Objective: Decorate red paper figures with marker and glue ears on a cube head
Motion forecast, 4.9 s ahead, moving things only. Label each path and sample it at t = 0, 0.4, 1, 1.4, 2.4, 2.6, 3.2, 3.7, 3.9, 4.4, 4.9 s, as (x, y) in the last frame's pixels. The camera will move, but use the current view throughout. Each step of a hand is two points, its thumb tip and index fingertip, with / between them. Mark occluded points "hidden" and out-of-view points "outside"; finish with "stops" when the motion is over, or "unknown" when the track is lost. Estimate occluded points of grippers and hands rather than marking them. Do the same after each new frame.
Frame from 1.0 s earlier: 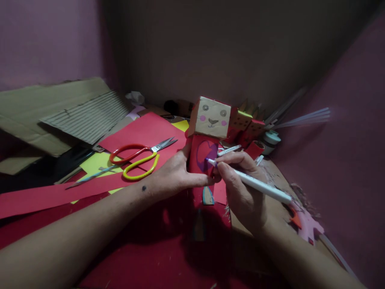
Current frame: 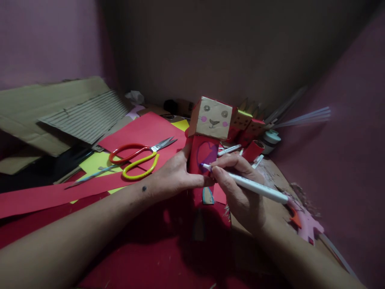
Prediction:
white marker with purple tip: (245, 182) (250, 179) (251, 179) (245, 182) (248, 181) (244, 183) (249, 179) (254, 174) stops
left hand: (222, 178)/(215, 158) (218, 179)/(213, 156) (215, 179)/(213, 154) (223, 177)/(216, 160) (218, 180)/(214, 154) (217, 181)/(215, 156) (214, 180)/(214, 155) (213, 182)/(215, 150) (212, 182)/(213, 151) (219, 181)/(214, 151) (215, 182)/(215, 152)
right hand: (211, 170)/(212, 172) (217, 162)/(217, 165) (218, 162)/(218, 164) (211, 169)/(212, 172) (216, 164)/(216, 165) (212, 170)/(213, 171) (215, 163)/(215, 165) (225, 155)/(223, 159) (226, 154)/(224, 158) (222, 157)/(221, 162) (224, 157)/(223, 162)

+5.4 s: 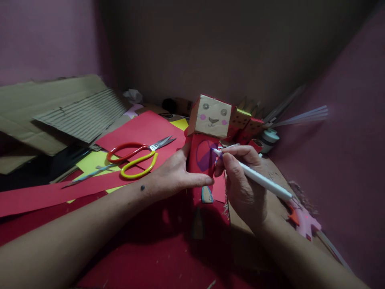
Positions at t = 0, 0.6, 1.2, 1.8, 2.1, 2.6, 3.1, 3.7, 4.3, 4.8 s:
white marker with purple tip: (252, 173) (251, 174) (251, 174) (251, 175) (249, 177) (244, 180) (243, 181) (252, 174) (252, 173) (245, 180)
left hand: (218, 179)/(211, 151) (218, 180)/(214, 161) (218, 181)/(214, 161) (219, 180)/(214, 157) (219, 180)/(213, 169) (221, 178)/(219, 154) (218, 179)/(217, 156) (215, 180)/(214, 155) stops
right hand: (223, 155)/(222, 157) (222, 155)/(221, 159) (220, 156)/(221, 159) (220, 157)/(220, 160) (219, 159)/(219, 161) (211, 165)/(212, 167) (209, 168)/(211, 171) (221, 156)/(220, 160) (223, 156)/(221, 158) (213, 166)/(213, 168)

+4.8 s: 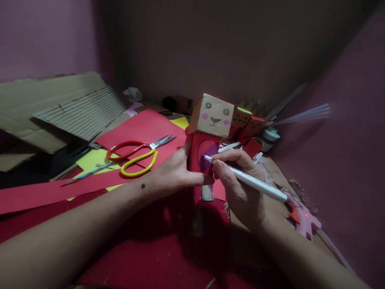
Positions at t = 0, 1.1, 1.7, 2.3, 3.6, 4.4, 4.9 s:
white marker with purple tip: (245, 177) (249, 174) (252, 171) (248, 174) (244, 179) stops
right hand: (213, 164)/(213, 165) (218, 158)/(218, 159) (222, 153)/(220, 155) (218, 158)/(218, 160) (211, 166)/(212, 172) stops

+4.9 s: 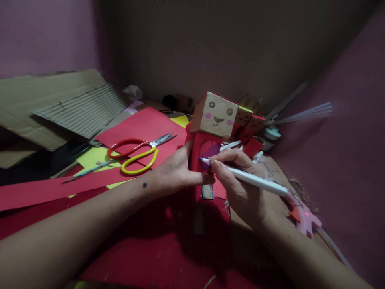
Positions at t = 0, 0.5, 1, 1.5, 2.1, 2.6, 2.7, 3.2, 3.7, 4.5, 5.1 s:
right hand: (211, 163)/(212, 168) (213, 162)/(213, 164) (211, 164)/(211, 169) (211, 163)/(211, 164) (211, 162)/(211, 163) (211, 165)/(213, 172) (211, 164)/(213, 171) (216, 161)/(216, 164) (217, 160)/(217, 161) (217, 160)/(219, 156) (217, 161)/(218, 158)

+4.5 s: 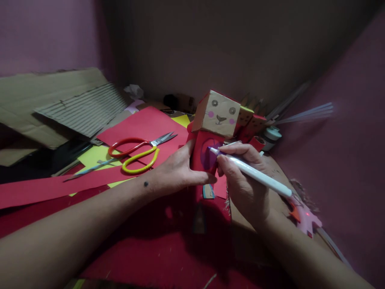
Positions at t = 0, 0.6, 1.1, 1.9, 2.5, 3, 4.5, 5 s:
white marker with purple tip: (251, 171) (251, 175) (248, 178) (248, 177) (248, 177) (245, 179) (248, 177) (248, 177)
left hand: (220, 177)/(214, 154) (220, 178)/(216, 153) (222, 178)/(216, 150) (222, 178)/(216, 149) (219, 178)/(216, 149) (226, 179)/(228, 151) (219, 180)/(217, 151) (220, 179)/(217, 151)
right hand: (218, 159)/(220, 155) (219, 160)/(220, 157) (215, 164)/(215, 163) (216, 162)/(215, 161) (215, 162)/(214, 161) (211, 166)/(210, 164) (213, 163)/(213, 162) (213, 163)/(213, 163)

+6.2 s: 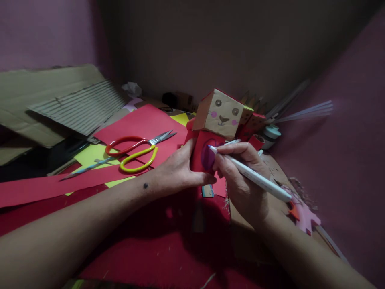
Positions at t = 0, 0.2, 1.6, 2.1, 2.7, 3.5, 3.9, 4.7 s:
white marker with purple tip: (250, 173) (249, 173) (254, 179) (254, 180) (255, 179) (259, 177) stops
left hand: (219, 179)/(216, 151) (219, 179)/(216, 151) (212, 173)/(210, 148) (214, 172)/(210, 148) (215, 171)/(207, 150) (213, 173)/(208, 151) stops
right hand: (216, 157)/(217, 155) (215, 158)/(216, 156) (215, 161)/(216, 161) (216, 161)/(218, 160) (218, 159)/(220, 158) (222, 157)/(224, 155) stops

